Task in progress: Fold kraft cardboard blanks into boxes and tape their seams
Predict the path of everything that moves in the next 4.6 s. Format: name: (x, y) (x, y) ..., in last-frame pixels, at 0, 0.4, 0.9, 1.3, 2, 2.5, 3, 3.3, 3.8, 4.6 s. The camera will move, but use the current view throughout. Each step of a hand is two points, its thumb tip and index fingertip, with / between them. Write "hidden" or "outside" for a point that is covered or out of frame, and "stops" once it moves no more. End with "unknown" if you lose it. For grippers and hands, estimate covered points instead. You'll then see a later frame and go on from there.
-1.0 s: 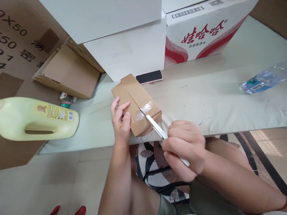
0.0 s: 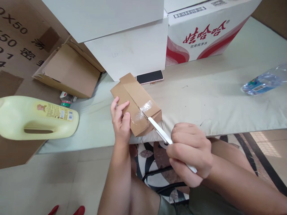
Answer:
small kraft cardboard box: (137, 104) (137, 104) (137, 104) (137, 104) (136, 104) (134, 104) (132, 104) (131, 104) (136, 103) (145, 97)
white utility knife: (166, 138) (165, 135) (158, 133) (158, 132) (164, 129) (163, 119) (177, 99) (170, 98) (166, 96) hidden
left hand: (127, 112)/(128, 104) (128, 112)/(129, 103) (128, 112)/(129, 103) (128, 112)/(129, 103) (127, 112)/(128, 104) (125, 113)/(125, 104) (122, 113)/(121, 104) (119, 114)/(118, 104) (115, 113)/(115, 106) (138, 125)/(120, 99)
right hand: (174, 156)/(178, 166) (173, 153)/(175, 162) (163, 150)/(166, 155) (164, 149)/(168, 156) (170, 140)/(173, 148) (175, 121)/(176, 132) (178, 106)/(178, 109) (170, 110)/(169, 106) (161, 115)/(160, 112) (162, 112)/(161, 102)

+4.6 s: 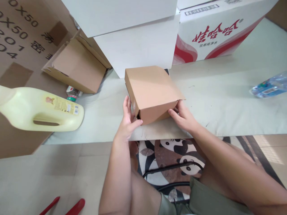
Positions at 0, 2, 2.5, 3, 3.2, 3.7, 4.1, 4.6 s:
small kraft cardboard box: (152, 94) (182, 91) (183, 91) (183, 91) (183, 91) (185, 90) (185, 90) (183, 88)
white utility knife: hidden hidden (233, 138) (232, 130) (232, 129) (235, 128) (226, 127) (241, 123)
left hand: (144, 121)/(127, 95) (170, 117)/(173, 108) (172, 118)/(173, 107) (170, 120)/(173, 107) (170, 120)/(171, 107) (171, 119)/(171, 106) (172, 120)/(170, 106) (163, 118)/(160, 100)

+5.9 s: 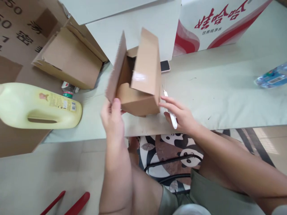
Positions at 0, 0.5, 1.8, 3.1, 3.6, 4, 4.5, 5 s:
small kraft cardboard box: (137, 76) (135, 86) (142, 92) (142, 111) (143, 113) (149, 90) (146, 93) (146, 93)
white utility knife: (170, 110) (178, 96) (198, 93) stops
left hand: (117, 99)/(116, 98) (114, 107)/(107, 103) unknown
right hand: (167, 112)/(158, 103) (171, 107)/(165, 98) (173, 90)/(174, 99) (185, 86)/(177, 94) (189, 83)/(180, 92) (188, 83)/(186, 94) (182, 85)/(182, 96) (181, 85)/(181, 96)

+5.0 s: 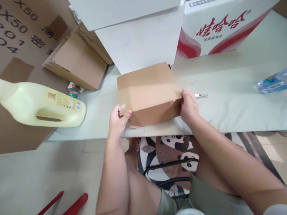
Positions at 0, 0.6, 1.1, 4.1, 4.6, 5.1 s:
small kraft cardboard box: (149, 94) (150, 94) (150, 94) (138, 110) (137, 108) (135, 104)
right hand: (183, 88)/(183, 99) (182, 88)/(182, 99) (182, 88)/(181, 99) (172, 96)/(169, 100) (165, 100)/(168, 102) (168, 98)/(172, 102)

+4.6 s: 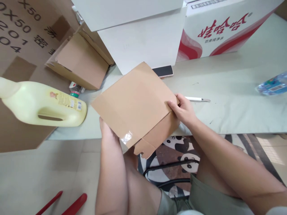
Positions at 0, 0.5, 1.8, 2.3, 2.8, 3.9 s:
small kraft cardboard box: (138, 109) (136, 104) (137, 98) (205, 52) outside outside
larger kraft cardboard box: (79, 62) (79, 62) (79, 62) (79, 62) (79, 62) (85, 70)
right hand: (167, 101)/(169, 103) (169, 98)/(173, 103) (176, 105)/(175, 110) unknown

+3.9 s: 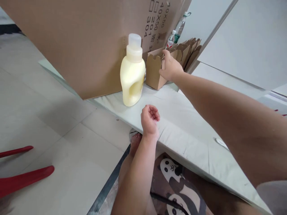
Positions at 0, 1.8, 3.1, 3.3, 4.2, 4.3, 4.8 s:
white utility knife: (222, 143) hidden (233, 158) (237, 162) (219, 157) (221, 156) (221, 151)
larger kraft cardboard box: (158, 69) (197, 136) (195, 95) (195, 96) (195, 98) (199, 96) (199, 95)
left hand: (147, 103)/(154, 110) (203, 118)/(198, 119) (191, 110)/(200, 113) (192, 110)/(202, 112) (194, 111)/(199, 111) (197, 111)/(200, 111) (199, 111)/(198, 109)
right hand: (163, 70)/(162, 53) (249, 148)/(242, 141) (264, 157)/(246, 152) (262, 161)/(248, 154) (238, 158)/(246, 150) (237, 157)/(246, 148) (236, 153)/(241, 144)

